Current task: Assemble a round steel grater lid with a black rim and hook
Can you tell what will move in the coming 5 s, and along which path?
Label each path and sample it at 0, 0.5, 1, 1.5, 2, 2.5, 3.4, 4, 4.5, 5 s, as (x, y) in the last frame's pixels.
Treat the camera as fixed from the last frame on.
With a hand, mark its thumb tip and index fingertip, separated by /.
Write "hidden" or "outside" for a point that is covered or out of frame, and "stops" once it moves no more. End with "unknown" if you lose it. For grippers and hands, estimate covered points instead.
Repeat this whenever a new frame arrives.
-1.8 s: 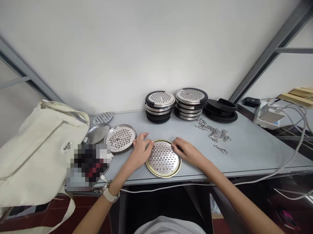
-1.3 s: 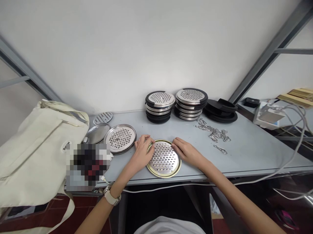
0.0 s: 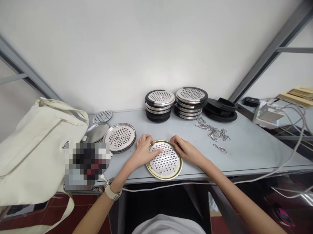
left hand: (161, 149)/(155, 146) (157, 147)/(151, 150) (159, 145)/(154, 147) (158, 146)/(155, 147) (161, 146)/(160, 145) (147, 151)/(150, 149) stops
right hand: (174, 144)/(172, 145) (174, 144)/(172, 145) (174, 144)/(171, 146) (174, 144)/(171, 146) (174, 145)/(171, 146) (170, 166)/(166, 141) (164, 172)/(158, 151) (162, 177)/(155, 148) (162, 176)/(155, 149) (161, 175)/(155, 150)

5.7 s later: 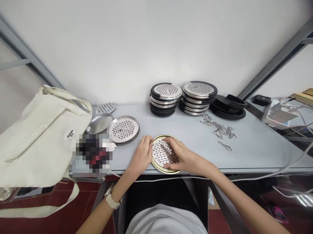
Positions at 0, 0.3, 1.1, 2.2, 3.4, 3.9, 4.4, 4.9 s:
right hand: (167, 166)/(161, 141) (167, 171)/(159, 145) (170, 173)/(159, 145) (179, 175)/(162, 153) (173, 171)/(170, 134) (175, 154)/(170, 134) (175, 170)/(167, 138) (175, 170)/(166, 137)

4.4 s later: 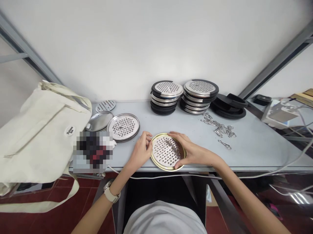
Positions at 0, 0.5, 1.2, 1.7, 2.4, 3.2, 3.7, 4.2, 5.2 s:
left hand: (151, 142)/(152, 137) (152, 142)/(154, 138) (159, 166)/(175, 137) (160, 165)/(175, 138) (159, 164)/(174, 137) (161, 165)/(174, 138) (161, 165)/(171, 136) (162, 170)/(173, 139) (163, 169)/(173, 138)

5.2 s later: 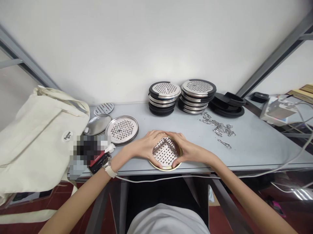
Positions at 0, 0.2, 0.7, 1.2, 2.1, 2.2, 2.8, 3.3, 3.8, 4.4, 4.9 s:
perforated steel disc: (165, 151) (165, 152) (165, 151) (164, 151) (165, 151) (165, 151) (165, 148) (164, 146) (163, 143) stops
gold-rimmed round metal tray: (166, 152) (166, 152) (166, 152) (165, 152) (165, 151) (166, 151) (165, 149) (165, 147) (164, 144) stops
left hand: (163, 172)/(172, 139) (163, 172)/(173, 139) (163, 171)/(171, 138) (163, 171)/(170, 138) (162, 170)/(170, 137) (162, 171)/(170, 137) (161, 167)/(169, 136) (162, 165)/(169, 136) (162, 160)/(168, 133) stops
right hand: (172, 167)/(163, 134) (171, 167)/(163, 133) (176, 165)/(169, 129) (192, 166)/(168, 140) (174, 164)/(164, 132) (174, 164)/(165, 131) (172, 164)/(166, 128) (171, 161)/(164, 128) (171, 155)/(164, 125) (172, 149)/(166, 124) (173, 153)/(166, 125)

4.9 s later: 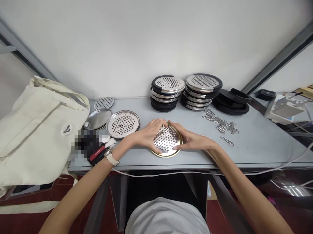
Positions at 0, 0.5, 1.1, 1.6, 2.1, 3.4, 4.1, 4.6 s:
left hand: (163, 156)/(170, 128) (162, 157)/(170, 129) (148, 157)/(168, 123) (137, 151)/(172, 130) (154, 129)/(152, 139) (148, 141)/(150, 138) (157, 147)/(159, 145) (157, 148)/(159, 147)
right hand: (175, 149)/(169, 121) (176, 148)/(165, 126) (173, 144)/(168, 133) (174, 143)/(170, 136) (176, 136)/(175, 135) (167, 142)/(168, 145) (168, 139)/(169, 141) (167, 140)/(168, 141)

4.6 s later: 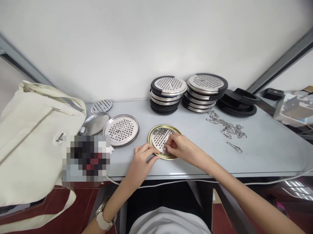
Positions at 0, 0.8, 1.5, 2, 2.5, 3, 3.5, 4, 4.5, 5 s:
left hand: (159, 156)/(160, 155) (160, 156)/(161, 156) (157, 157)/(159, 157) (158, 160)/(157, 153) (171, 168)/(168, 155) (175, 164)/(174, 164) (169, 161)/(170, 161) (168, 159)/(169, 160) (172, 151)/(171, 151) (170, 150)/(169, 152)
right hand: (168, 146)/(170, 148) (168, 147)/(170, 149) (167, 147)/(169, 150) (179, 141)/(178, 144) (183, 146)/(179, 148) (187, 150)/(180, 150) (185, 154)/(179, 153) (187, 156)/(177, 153) (184, 158)/(175, 151) (182, 154)/(173, 151)

